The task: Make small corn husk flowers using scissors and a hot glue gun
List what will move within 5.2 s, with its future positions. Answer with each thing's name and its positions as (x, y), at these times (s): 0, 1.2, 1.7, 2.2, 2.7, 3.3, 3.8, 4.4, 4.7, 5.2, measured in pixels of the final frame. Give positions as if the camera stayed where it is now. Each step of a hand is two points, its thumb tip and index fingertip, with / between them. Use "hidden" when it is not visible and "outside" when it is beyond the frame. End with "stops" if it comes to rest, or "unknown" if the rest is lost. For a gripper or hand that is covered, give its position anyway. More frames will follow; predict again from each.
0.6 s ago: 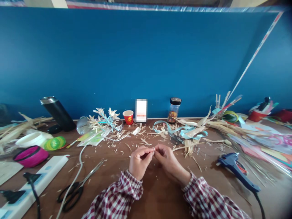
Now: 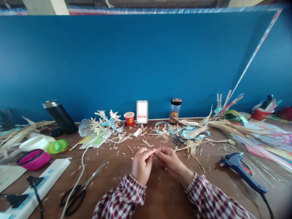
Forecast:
thin twisted corn husk strip: (155, 151) (157, 153) (155, 152) (154, 152) (154, 151) (154, 157) (152, 157) stops
right hand: (155, 151)/(156, 155) (155, 151)/(156, 155) (154, 153)/(153, 156) (156, 153)/(155, 154) (158, 149)/(153, 149) (155, 153)/(156, 154) (155, 153)/(155, 153) (157, 151)/(152, 150) (157, 152)/(154, 153) (158, 152)/(156, 155)

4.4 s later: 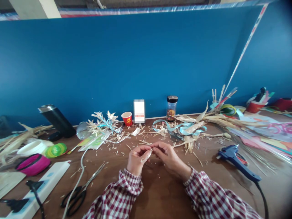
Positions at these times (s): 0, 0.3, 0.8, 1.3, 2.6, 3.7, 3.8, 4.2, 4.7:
thin twisted corn husk strip: (150, 153) (150, 153) (150, 152) (150, 151) (153, 149) (157, 149) (156, 147) (152, 147) (156, 149)
right hand: (154, 148)/(150, 148) (154, 149)/(151, 150) (155, 149)/(153, 152) (154, 150)/(154, 152) (156, 144)/(157, 147) (172, 131)/(169, 133) (176, 130)/(174, 129) (156, 146)/(150, 142) (163, 138)/(165, 146)

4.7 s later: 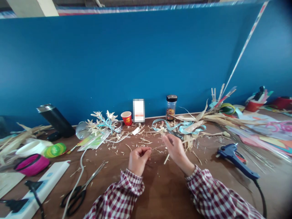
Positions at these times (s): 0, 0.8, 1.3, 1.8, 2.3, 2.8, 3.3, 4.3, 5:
left hand: (152, 150)/(152, 149) (151, 149)/(151, 148) (149, 147)/(148, 144) (149, 149)/(150, 146) (151, 149)/(152, 151) (150, 148)/(151, 148) (150, 149)/(151, 151) (150, 147)/(149, 151) (152, 148)/(151, 146)
right hand: (163, 137)/(164, 145) (154, 149)/(149, 149) (157, 146)/(154, 149) (158, 146)/(156, 148) (157, 146)/(156, 149) (157, 147)/(155, 149) (157, 147)/(155, 149) (154, 147)/(154, 149) (153, 149)/(150, 152)

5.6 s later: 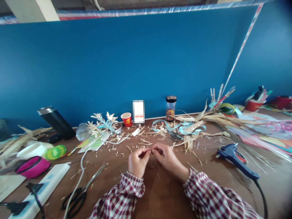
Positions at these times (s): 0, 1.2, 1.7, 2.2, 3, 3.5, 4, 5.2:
thin twisted corn husk strip: (151, 150) (151, 150) (151, 150) (153, 143) (150, 153) (151, 155) (152, 155) (153, 147)
right hand: (154, 150)/(151, 152) (153, 150)/(152, 152) (154, 148)/(153, 151) (165, 137)/(162, 135) (154, 151)/(151, 153) (154, 148)/(151, 148) (154, 150)/(153, 153) (165, 137)/(161, 134)

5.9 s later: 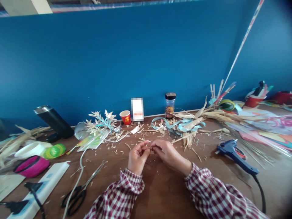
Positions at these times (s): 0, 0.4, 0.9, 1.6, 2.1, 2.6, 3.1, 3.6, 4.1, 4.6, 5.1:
left hand: (151, 149)/(148, 141) (152, 149)/(151, 147) (151, 150)/(152, 150) (150, 150)/(151, 151) (150, 150)/(151, 150) (151, 149)/(151, 152) (150, 150)/(152, 148) (150, 150)/(152, 151) (148, 149)/(150, 147) (149, 149)/(150, 151) (149, 147)/(150, 146)
right hand: (155, 147)/(150, 149) (155, 148)/(150, 150) (155, 147)/(151, 148) (154, 147)/(151, 150) (155, 147)/(153, 149) (156, 145)/(154, 146) (155, 149)/(153, 149) (153, 146)/(153, 149) (156, 145)/(150, 140) (155, 148)/(152, 147) (154, 146)/(150, 146)

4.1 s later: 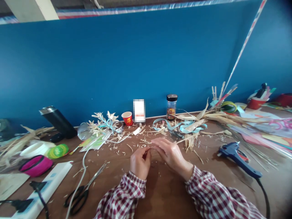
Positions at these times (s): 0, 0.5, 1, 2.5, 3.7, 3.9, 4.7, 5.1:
right hand: (158, 146)/(152, 141) (157, 149)/(153, 148) (155, 147)/(152, 148) (154, 149)/(150, 148) (154, 149)/(151, 147) (155, 148)/(153, 148) (156, 146)/(155, 149) (156, 145)/(153, 145)

